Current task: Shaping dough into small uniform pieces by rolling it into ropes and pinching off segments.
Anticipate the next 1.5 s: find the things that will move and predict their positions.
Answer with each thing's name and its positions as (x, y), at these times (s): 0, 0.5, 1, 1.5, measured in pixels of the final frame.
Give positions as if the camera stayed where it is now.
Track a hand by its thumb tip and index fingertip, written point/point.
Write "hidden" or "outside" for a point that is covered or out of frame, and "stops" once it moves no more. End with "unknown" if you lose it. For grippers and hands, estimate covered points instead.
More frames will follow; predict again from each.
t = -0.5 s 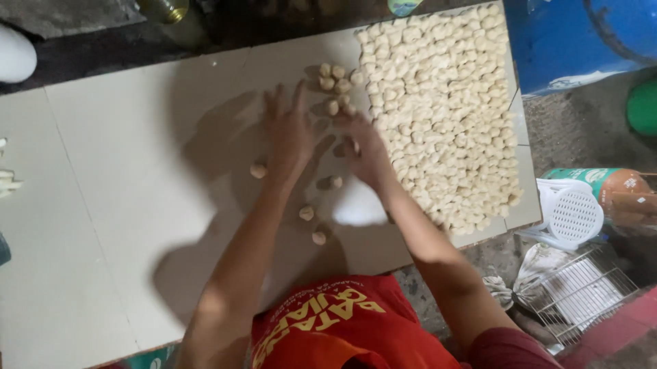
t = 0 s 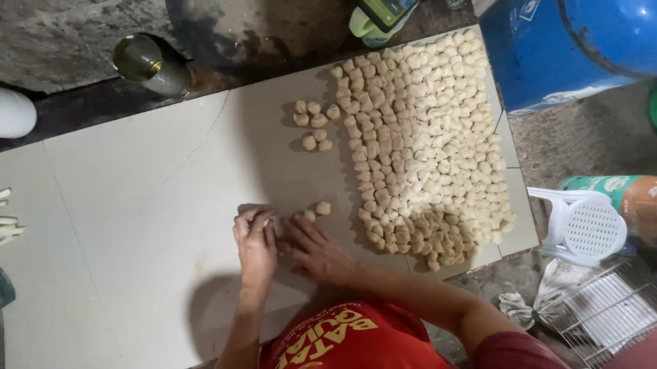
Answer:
small dough ball: (259, 201) (287, 188) (317, 175) (278, 192)
left hand: (269, 223)/(274, 211) (294, 262)/(297, 218) (315, 181)/(304, 163) (276, 211)/(269, 202)
right hand: (289, 267)/(280, 245) (316, 235)/(306, 221) (335, 180)/(327, 170) (299, 210)/(292, 194)

